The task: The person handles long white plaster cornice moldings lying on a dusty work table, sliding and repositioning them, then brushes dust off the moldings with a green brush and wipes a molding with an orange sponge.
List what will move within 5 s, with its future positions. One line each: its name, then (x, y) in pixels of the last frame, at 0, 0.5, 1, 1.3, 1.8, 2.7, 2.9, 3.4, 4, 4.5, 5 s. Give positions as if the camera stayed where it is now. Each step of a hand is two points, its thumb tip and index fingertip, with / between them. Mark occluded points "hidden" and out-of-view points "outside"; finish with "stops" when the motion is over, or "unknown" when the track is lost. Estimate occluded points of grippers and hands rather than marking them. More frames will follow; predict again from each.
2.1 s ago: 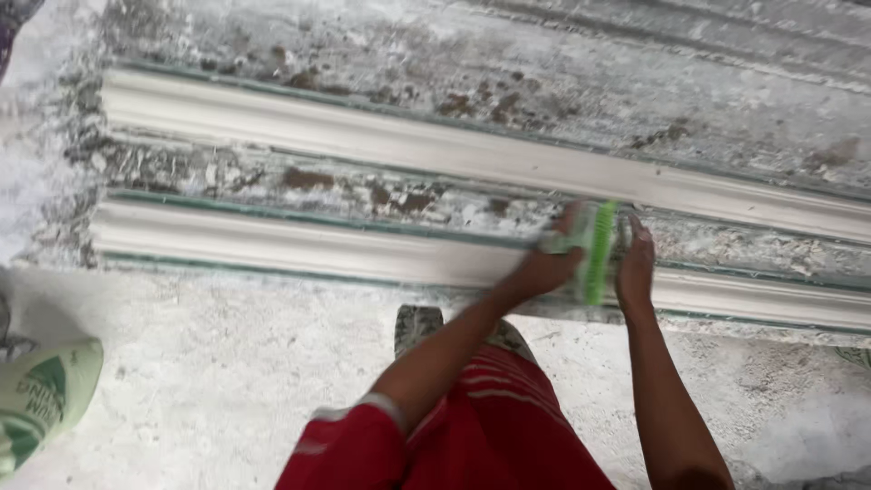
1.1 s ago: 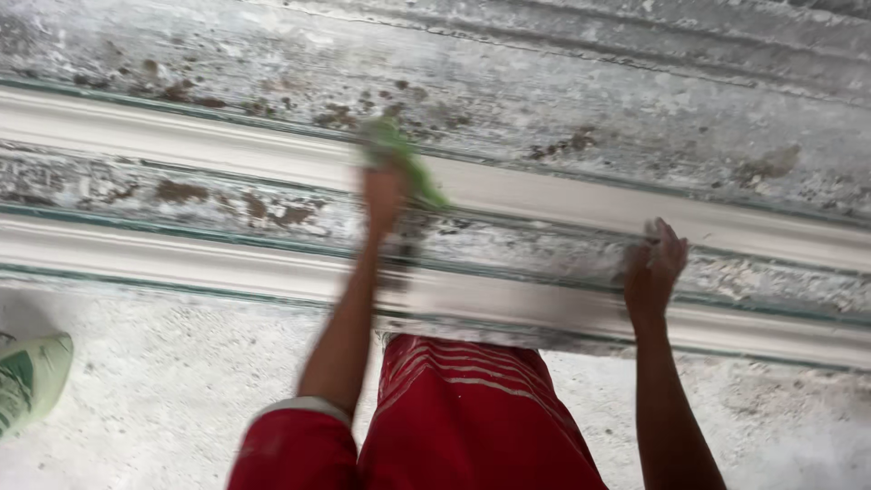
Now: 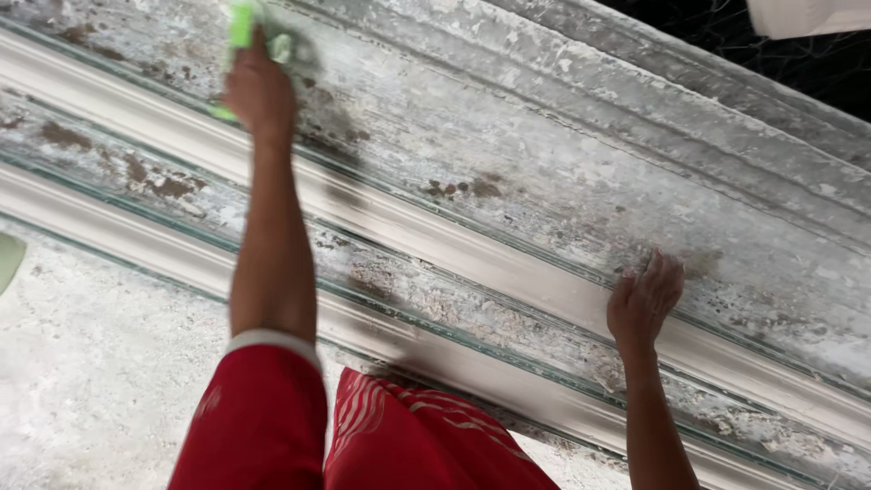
green hand brush: (249, 48) (406, 75) (466, 190) (356, 249) (152, 212) (458, 386) (487, 419) (293, 316) (428, 337) (659, 413) (585, 359)
left hand: (303, 61)/(276, 34) (397, 90)/(395, 35) (440, 204)/(444, 182) (368, 248)/(368, 218) (188, 199)/(190, 176) (455, 406)/(453, 386) (465, 427)/(467, 425) (290, 331)/(260, 307) (408, 356)/(397, 323) (632, 396)/(642, 364) (578, 360)/(567, 319)
right hand: (630, 271)/(655, 249) (659, 271)/(684, 257) (620, 267)/(628, 253) (591, 312)/(592, 307) (592, 360)/(595, 359) (575, 403)/(549, 389) (590, 424)/(575, 408) (598, 476)/(580, 453) (675, 459)/(658, 441) (701, 428)/(683, 414) (662, 384)/(685, 359)

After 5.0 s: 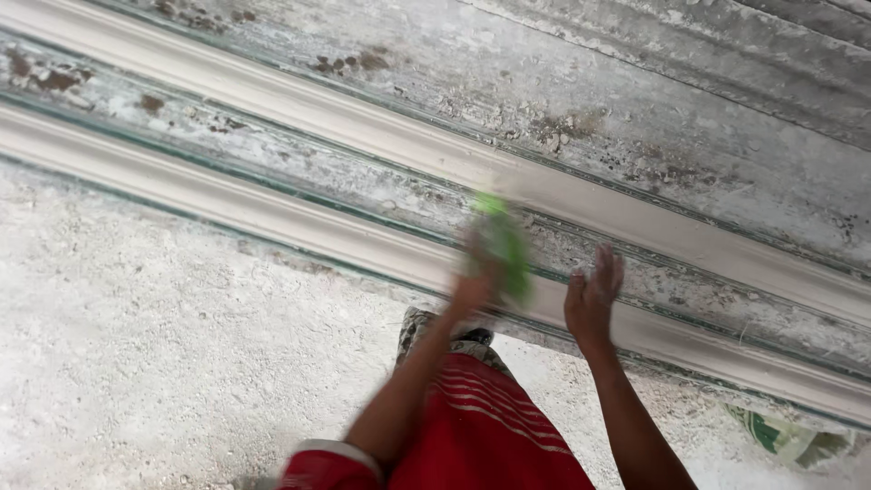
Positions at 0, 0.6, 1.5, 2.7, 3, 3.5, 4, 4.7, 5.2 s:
green hand brush: (499, 248) (469, 215) (530, 146) (803, 208) (477, 113) (665, 174) (677, 258) (690, 294) (625, 323)
left hand: (491, 247)/(481, 213) (463, 231)/(451, 195) (497, 132)/(501, 105) (774, 209)/(764, 198) (491, 93)/(468, 66) (645, 170)/(637, 134) (654, 238)/(652, 208) (670, 293)/(661, 251) (618, 318)/(602, 281)
right hand: (580, 271)/(601, 247) (612, 293)/(634, 274) (613, 297)/(632, 276) (781, 251)/(805, 233) (766, 248)/(781, 229) (819, 271)/(829, 253) (709, 260)/(709, 247) (731, 314)/(746, 296) (720, 359)/(715, 369)

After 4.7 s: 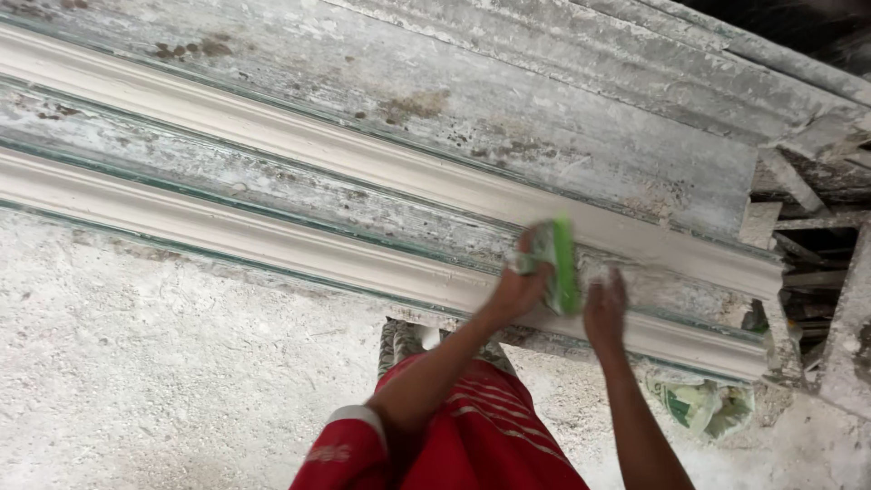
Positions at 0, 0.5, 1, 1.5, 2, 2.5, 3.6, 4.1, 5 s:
green hand brush: (555, 264) (500, 297) (197, 291) (430, 305) (642, 382) (649, 381) (473, 256) (644, 317) (448, 214)
left hand: (539, 265)/(529, 227) (495, 293)/(477, 258) (181, 305)/(120, 297) (392, 331)/(384, 296) (634, 392)/(625, 351) (643, 388)/(623, 351) (505, 257)/(483, 237) (626, 323)/(621, 277) (464, 222)/(427, 196)
right hand: (597, 282)/(611, 265) (591, 325)/(592, 337) (585, 382)/(569, 379) (617, 377)/(588, 366) (675, 359)/(645, 348) (722, 374)/(685, 359) (743, 348)/(753, 339) (688, 291)/(691, 291) (705, 317)/(721, 302)

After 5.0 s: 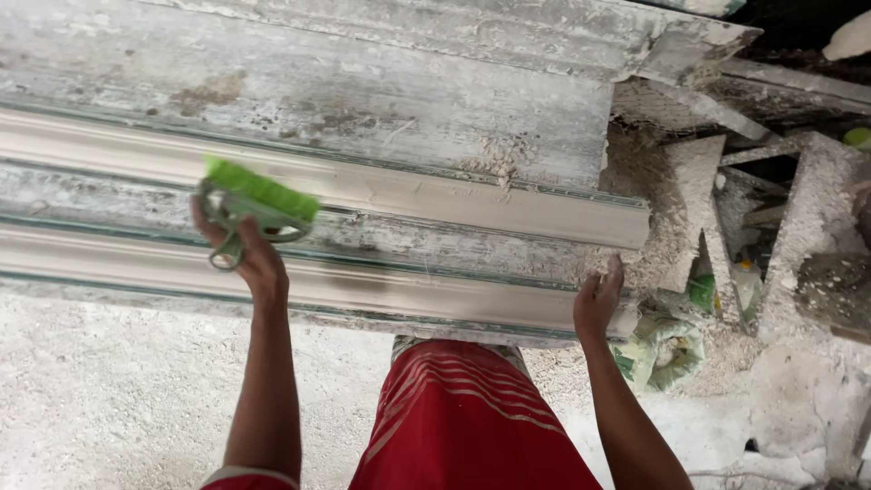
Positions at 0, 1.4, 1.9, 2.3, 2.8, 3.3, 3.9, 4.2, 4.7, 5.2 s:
green hand brush: (255, 204) (328, 157) (444, 125) (607, 165) (527, 112) (423, 161) (415, 176) (666, 239) (534, 267) (407, 282)
left hand: (270, 211)/(229, 187) (345, 147)/(330, 122) (458, 136)/(441, 101) (609, 176)/(608, 126) (557, 102)/(556, 69) (438, 143)/(403, 118) (442, 166)/(420, 140) (666, 206)/(666, 188) (537, 266)/(512, 224) (417, 283)/(385, 251)
right hand: (597, 273)/(617, 255) (653, 206)/(641, 201) (655, 209)/(647, 204) (655, 205)/(648, 202) (635, 193)/(625, 193) (630, 183)/(624, 179) (678, 243)/(668, 244) (664, 190)/(650, 194) (633, 279)/(605, 285) (653, 280)/(635, 277)

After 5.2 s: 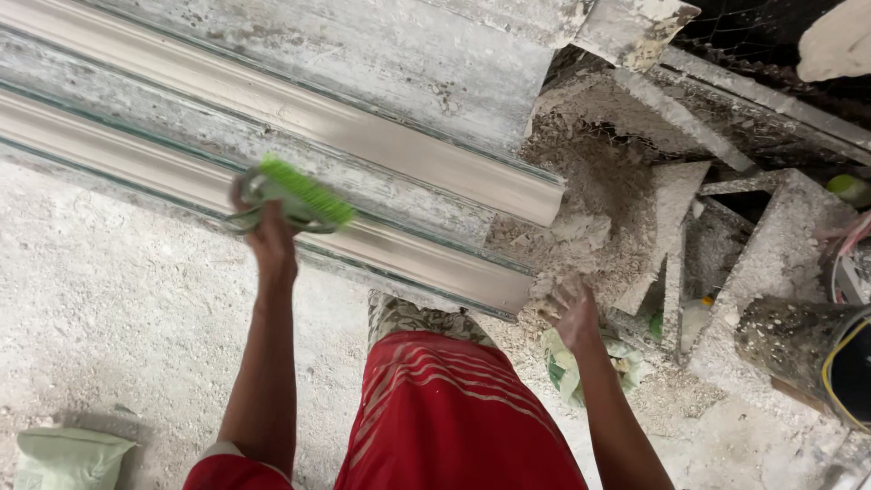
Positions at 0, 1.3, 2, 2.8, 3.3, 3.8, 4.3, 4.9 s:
green hand brush: (293, 200) (528, 202) (188, 122) (249, 163) (197, 153) (492, 359) (474, 324) (359, 346)
left hand: (299, 201)/(277, 164) (528, 185)/(509, 148) (202, 118)/(157, 86) (226, 169)/(215, 130) (186, 178)/(148, 140) (469, 357)/(472, 314) (451, 335)/(447, 290) (342, 355)/(329, 315)
right hand: (584, 279)/(574, 277) (587, 206)/(581, 208) (524, 127)/(539, 128) (559, 127)/(557, 137) (602, 172)/(614, 177) (552, 300)/(527, 297) (549, 300)/(533, 295) (513, 277)/(510, 285)

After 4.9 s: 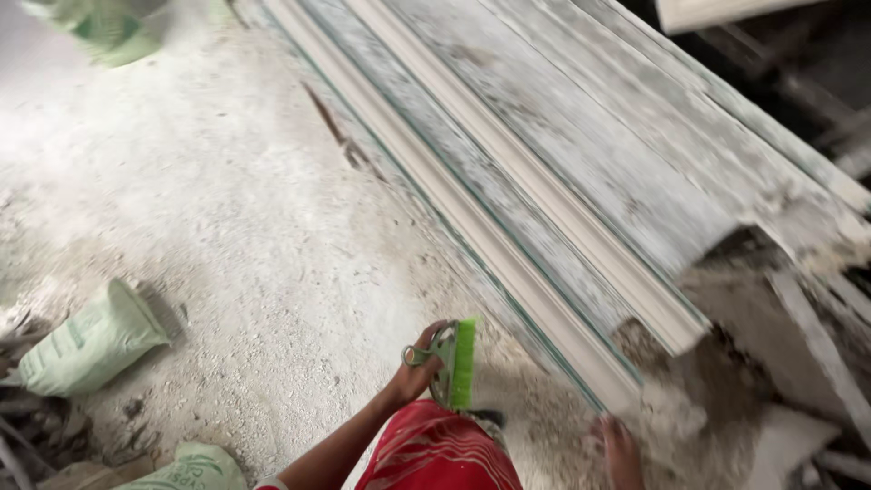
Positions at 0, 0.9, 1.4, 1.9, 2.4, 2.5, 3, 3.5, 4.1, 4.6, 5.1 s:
green hand brush: (455, 363) (379, 352) (382, 375) (453, 380) (470, 279) (515, 343) (444, 341) (428, 319) (351, 273) (296, 203) (259, 124)
left hand: (438, 361)/(446, 324) (366, 355)/(370, 316) (368, 371)/(365, 337) (442, 377)/(435, 348) (473, 289)/(455, 264) (512, 330)/(508, 306) (434, 345)/(430, 310) (416, 317)/(417, 286) (342, 280)/(342, 265) (284, 205)/(287, 209) (219, 119)/(223, 124)
right hand: (603, 402)/(592, 410) (559, 406)/(567, 413) (553, 403)/(563, 403) (547, 422)/(557, 418) (550, 413)/(549, 411) (559, 410)/(556, 405) (514, 313)/(520, 314) (488, 276)/(491, 280) (394, 268)/(399, 273) (337, 183)/(346, 182) (270, 95)/(266, 122)

